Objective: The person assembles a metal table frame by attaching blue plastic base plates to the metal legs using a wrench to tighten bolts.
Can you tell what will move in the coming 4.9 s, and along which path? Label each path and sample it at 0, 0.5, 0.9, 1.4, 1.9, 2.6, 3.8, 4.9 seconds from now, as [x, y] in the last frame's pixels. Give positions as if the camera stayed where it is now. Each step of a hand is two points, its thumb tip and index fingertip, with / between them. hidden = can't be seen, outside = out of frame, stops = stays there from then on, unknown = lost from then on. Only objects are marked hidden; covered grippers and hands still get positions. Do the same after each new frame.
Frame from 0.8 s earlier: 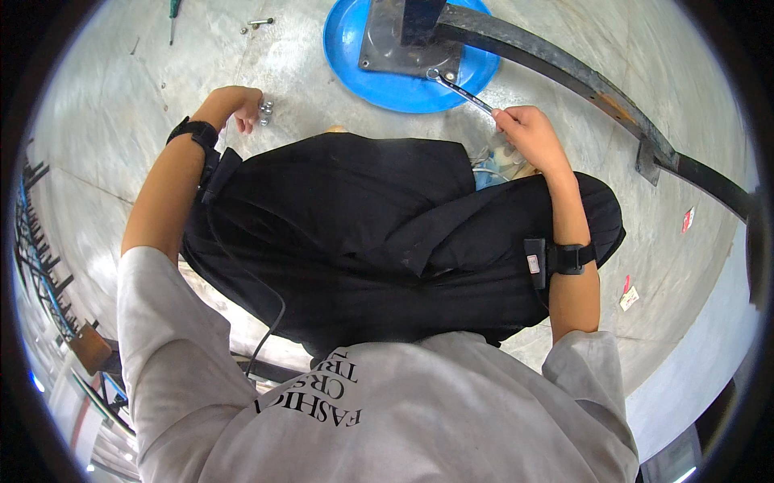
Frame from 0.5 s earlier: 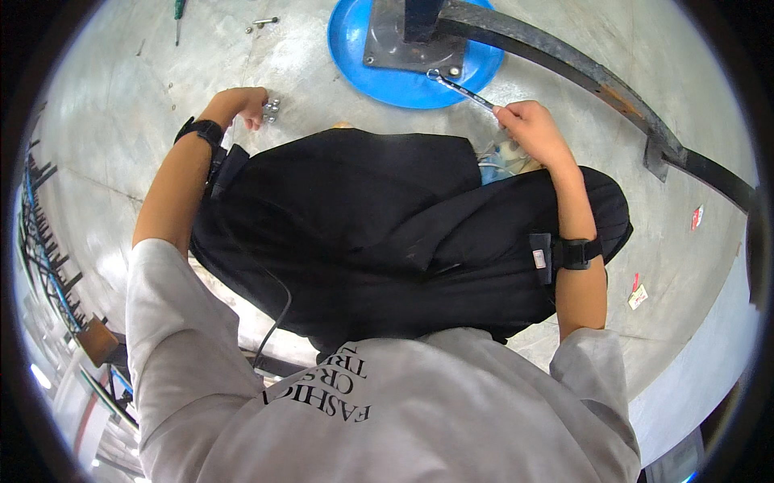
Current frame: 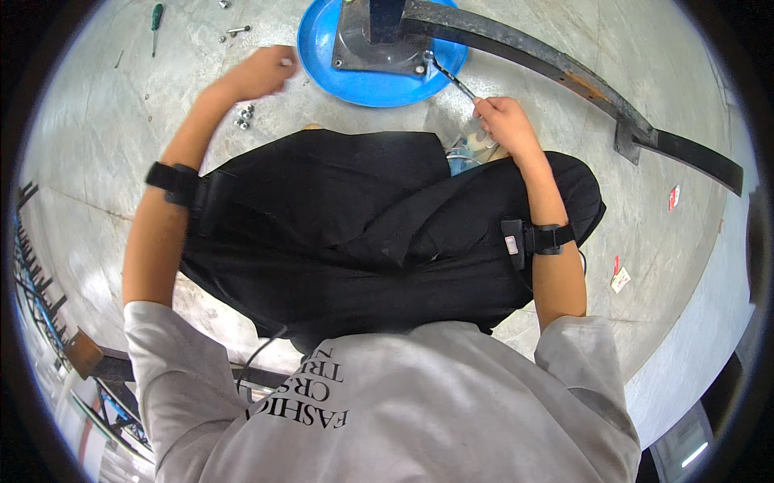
silver combination wrench: [457, 83] [438, 106] [434, 108] [439, 100] [436, 103] [433, 100] [461, 74] [432, 83]
small silver bolt: [287, 62] [398, 81] hidden hidden hidden hidden hidden [361, 92]
left hand: [279, 68]/[275, 72] [404, 90]/[407, 79] [406, 111]/[407, 100] [400, 118]/[403, 105] [397, 109]/[403, 99] [341, 88]/[321, 85] [365, 85]/[362, 75] [370, 97]/[369, 90]
right hand: [476, 100]/[477, 118] [443, 126]/[437, 140] [434, 124]/[428, 141] [438, 131]/[446, 130] [433, 157]/[446, 132] [441, 148]/[448, 128] [496, 85]/[491, 77] [443, 117]/[440, 117]

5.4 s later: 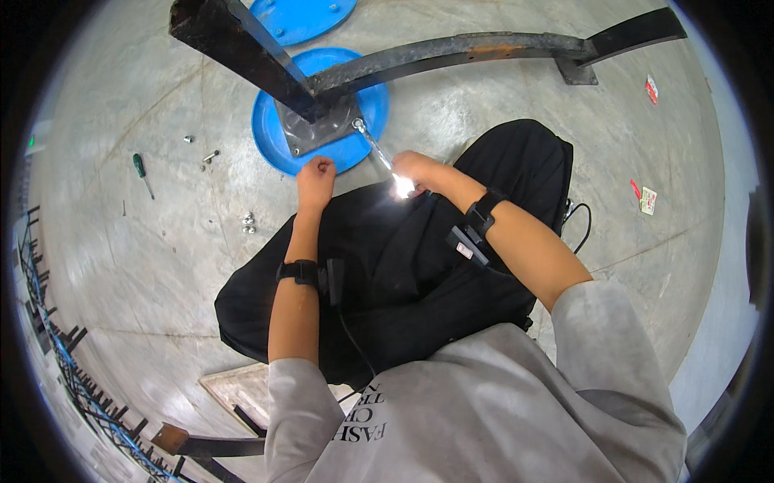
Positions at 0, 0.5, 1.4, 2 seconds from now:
silver combination wrench: [380, 153] [379, 158] [371, 91] [413, 27]
small silver bolt: [324, 168] [324, 166] [331, 158] [340, 116]
left hand: [332, 166]/[331, 164] [333, 165]/[332, 163] [339, 163]/[332, 159] [349, 131]/[345, 121]
right hand: [395, 173]/[391, 180] [386, 178]/[384, 185] [400, 103]/[415, 104] [434, 31]/[432, 63]

